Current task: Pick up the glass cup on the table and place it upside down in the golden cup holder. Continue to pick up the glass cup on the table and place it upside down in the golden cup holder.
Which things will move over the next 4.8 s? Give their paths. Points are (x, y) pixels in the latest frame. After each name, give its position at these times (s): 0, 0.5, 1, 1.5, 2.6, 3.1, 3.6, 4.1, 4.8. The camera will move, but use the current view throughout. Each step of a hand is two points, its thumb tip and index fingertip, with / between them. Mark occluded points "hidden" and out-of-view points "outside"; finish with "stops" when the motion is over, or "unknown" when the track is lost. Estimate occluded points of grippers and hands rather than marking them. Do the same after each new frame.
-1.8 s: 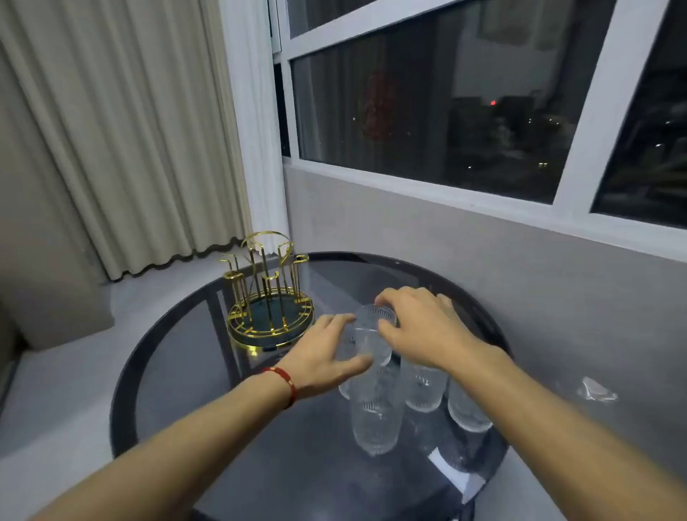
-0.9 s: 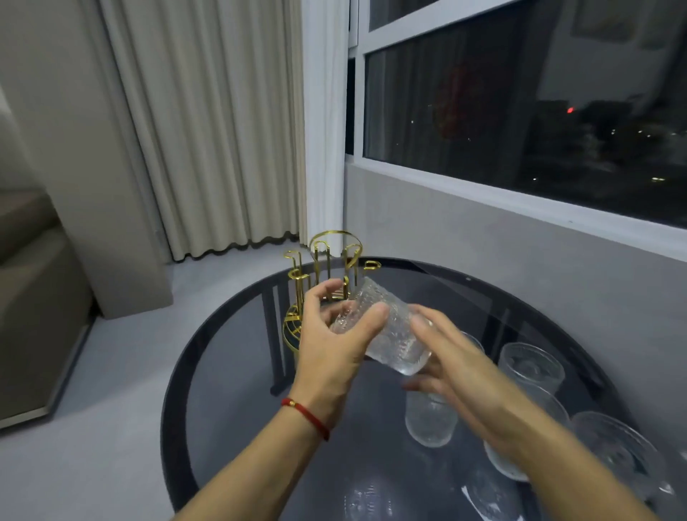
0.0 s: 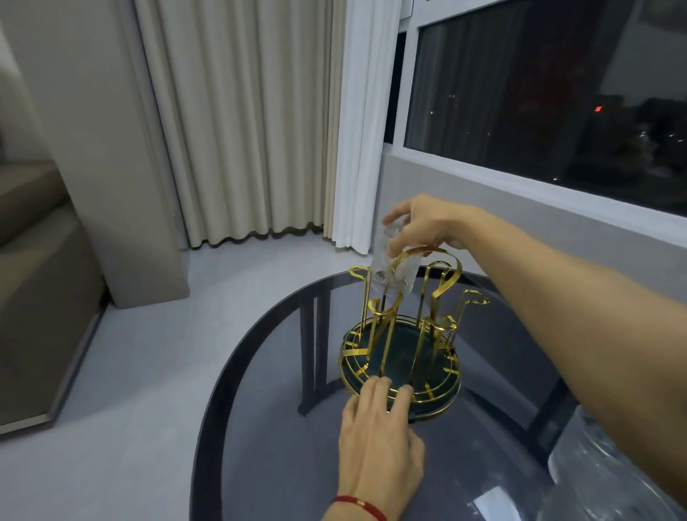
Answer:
clear textured glass cup: (395, 258) (392, 281) stops
clear textured glass cup: (596, 501) (596, 501) (596, 501) outside (501, 238) (454, 252) (437, 284) stops
left hand: (412, 423)/(413, 379) (417, 415)/(411, 383) (561, 497)/(529, 425) outside/(569, 460) (435, 436)/(427, 393) (424, 430)/(415, 374) (413, 433)/(414, 371) (424, 437)/(421, 384) outside
right hand: (388, 255)/(382, 225) (378, 274)/(377, 260) (570, 307)/(544, 300) outside (513, 223)/(522, 188) (458, 236)/(452, 209) (444, 282)/(426, 253) (508, 267)/(485, 243) outside

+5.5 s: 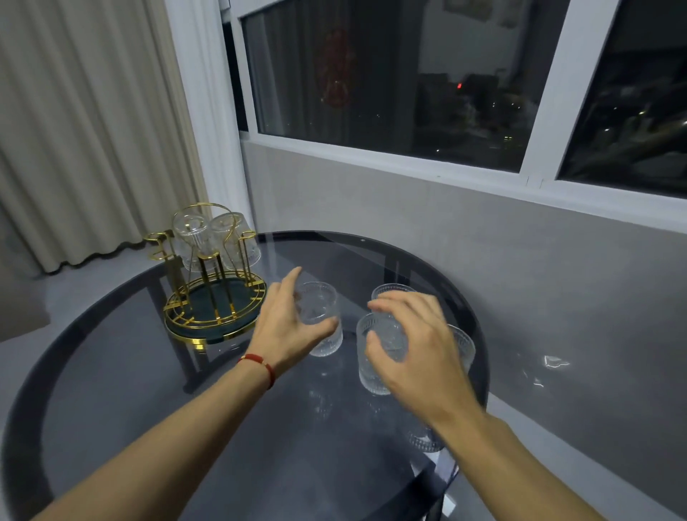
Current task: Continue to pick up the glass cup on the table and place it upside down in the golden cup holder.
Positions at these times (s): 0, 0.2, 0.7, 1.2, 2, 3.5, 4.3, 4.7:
clear textured glass cup: (319, 318) (275, 315) (248, 268) (140, 206) (171, 259) stops
clear textured glass cup: (457, 352) (457, 352) (457, 352) hidden hidden (455, 360) (257, 305) (278, 228)
left hand: (337, 317)/(297, 265) (279, 305)/(254, 272) (201, 322)/(198, 307) (211, 339)/(204, 314) (206, 342)/(203, 314) (362, 385)/(357, 340) (231, 302)/(229, 277) (223, 341)/(211, 306)
right hand: (371, 333)/(370, 303) (281, 344)/(299, 297) (245, 246)/(264, 229) (113, 185)/(139, 160) (156, 247)/(154, 229) (424, 376)/(464, 320) (267, 301)/(278, 282) (270, 211)/(305, 187)

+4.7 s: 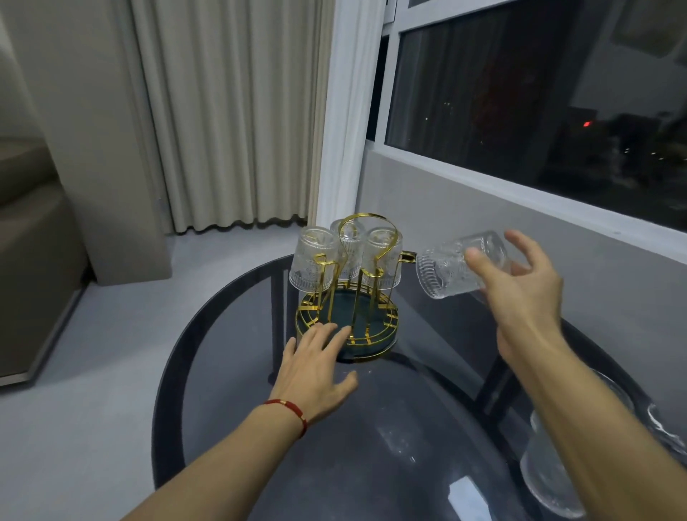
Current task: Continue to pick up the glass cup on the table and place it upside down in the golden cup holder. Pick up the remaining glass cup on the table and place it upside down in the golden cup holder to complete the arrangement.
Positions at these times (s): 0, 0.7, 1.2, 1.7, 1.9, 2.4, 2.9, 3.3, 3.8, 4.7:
clear textured glass cup: (462, 264) (400, 279) (404, 283) stops
clear textured glass cup: (558, 471) (558, 471) (558, 471) (574, 466) (577, 464) (483, 430) (429, 363) (370, 245) (326, 274) (318, 285)
left hand: (356, 367)/(347, 322) (353, 370)/(345, 327) (369, 372)/(365, 329) (586, 507)/(538, 395) (631, 513)/(565, 400) (527, 441)/(469, 377) (390, 373)/(368, 334) (336, 374)/(331, 325) (335, 375)/(332, 332) (349, 379)/(348, 343)
right hand: (467, 246)/(506, 224) (387, 265)/(414, 231) (422, 333)/(432, 284) (606, 444)/(624, 423) (619, 447)/(615, 425) (515, 417)/(499, 414) (444, 372)/(451, 333) (362, 242)/(388, 193) (311, 262)/(330, 226) (326, 278)/(339, 247)

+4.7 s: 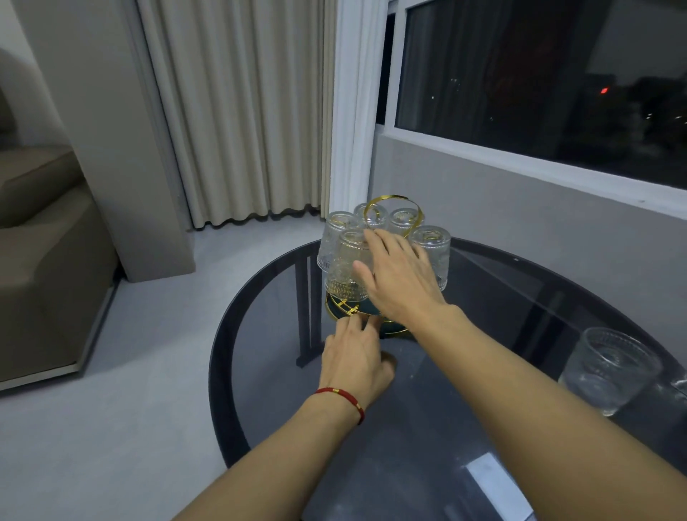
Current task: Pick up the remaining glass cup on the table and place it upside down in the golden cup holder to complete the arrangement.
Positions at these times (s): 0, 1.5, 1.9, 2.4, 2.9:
clear textured glass cup: (606, 371) (546, 404) (482, 356) (459, 261) (400, 258)
left hand: (384, 352)/(380, 319) (567, 386)/(500, 333) (486, 342)/(454, 310) (389, 346)/(379, 314) (382, 352)/(378, 320)
right hand: (359, 258)/(368, 228) (518, 433)/(511, 367) (499, 351)/(475, 340) (454, 255)/(476, 215) (392, 247)/(397, 214)

